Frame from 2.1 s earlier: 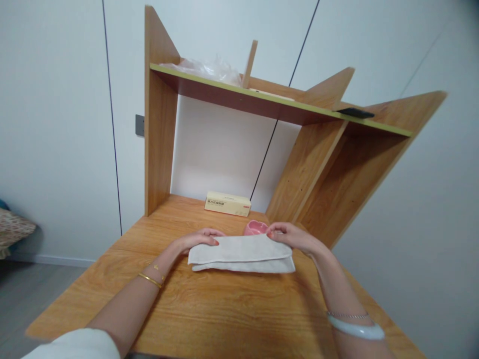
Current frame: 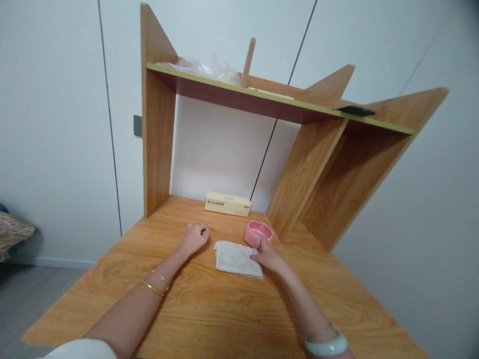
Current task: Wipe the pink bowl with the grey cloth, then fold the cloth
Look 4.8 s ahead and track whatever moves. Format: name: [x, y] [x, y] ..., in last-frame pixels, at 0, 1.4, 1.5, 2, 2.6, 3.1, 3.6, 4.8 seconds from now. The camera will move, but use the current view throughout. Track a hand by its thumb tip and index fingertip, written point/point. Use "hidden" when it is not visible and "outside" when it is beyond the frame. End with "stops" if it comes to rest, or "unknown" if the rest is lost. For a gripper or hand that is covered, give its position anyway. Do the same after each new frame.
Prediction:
grey cloth: [238, 259] [268, 258] stops
left hand: [206, 233]/[207, 240] [214, 247]/[222, 238] stops
right hand: [252, 258]/[252, 245] [218, 253]/[215, 235] stops

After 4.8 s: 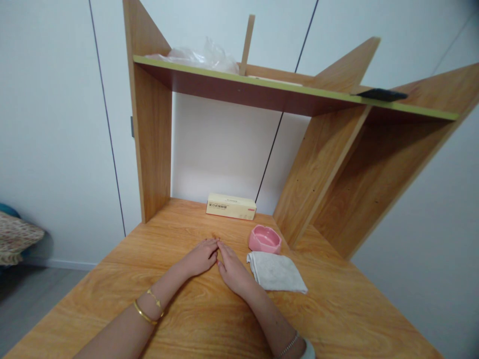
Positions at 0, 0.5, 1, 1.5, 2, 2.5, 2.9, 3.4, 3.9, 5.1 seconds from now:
pink bowl: [265, 239] [265, 239] [265, 239] [265, 239] [265, 239] [265, 239] [265, 239] [265, 239] [256, 238] [185, 227]
left hand: [216, 256]/[225, 246] [216, 255]/[224, 247] [216, 256]/[223, 246] [216, 255]/[224, 247] [216, 255]/[225, 247] [216, 256]/[224, 247] [216, 256]/[224, 246] [216, 256]/[224, 245] [233, 278]/[245, 268] [236, 284]/[250, 271]
right hand: [220, 263]/[215, 243] [220, 263]/[216, 243] [220, 263]/[216, 243] [219, 263]/[215, 243] [219, 263]/[216, 243] [220, 264]/[215, 243] [219, 264]/[215, 244] [277, 234]/[284, 235] [270, 238]/[268, 241] [213, 228]/[214, 224]

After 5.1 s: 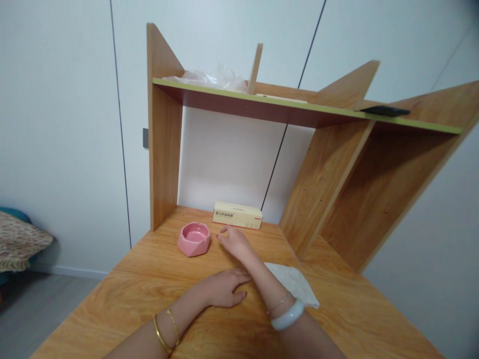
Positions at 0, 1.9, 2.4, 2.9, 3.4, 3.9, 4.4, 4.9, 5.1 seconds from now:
left hand: [246, 296]/[259, 283] [255, 309]/[258, 308] [242, 295]/[242, 303] stops
right hand: [221, 238]/[221, 233] [214, 247]/[204, 240] [238, 261]/[238, 248] stops

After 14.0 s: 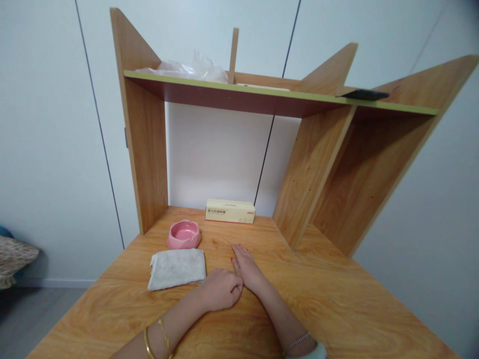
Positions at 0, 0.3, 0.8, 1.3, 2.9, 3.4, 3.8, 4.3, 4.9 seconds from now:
grey cloth: [177, 269] [177, 269] [177, 269] [177, 269] [257, 241] [278, 242] [262, 251] [264, 252] [267, 253]
pink bowl: [184, 235] [184, 235] [184, 235] [190, 234] hidden [222, 246] [223, 247] [227, 246] [230, 253]
left hand: [236, 287]/[236, 298] [236, 287]/[236, 299] [234, 284]/[237, 294] [185, 224]/[187, 213] unknown
right hand: [234, 260]/[231, 247] [234, 260]/[231, 247] [232, 260]/[230, 246] [202, 283]/[201, 258] [279, 234]/[277, 235] [292, 219]/[297, 222] [237, 245]/[239, 248] [242, 240]/[242, 238] [240, 243]/[248, 228]

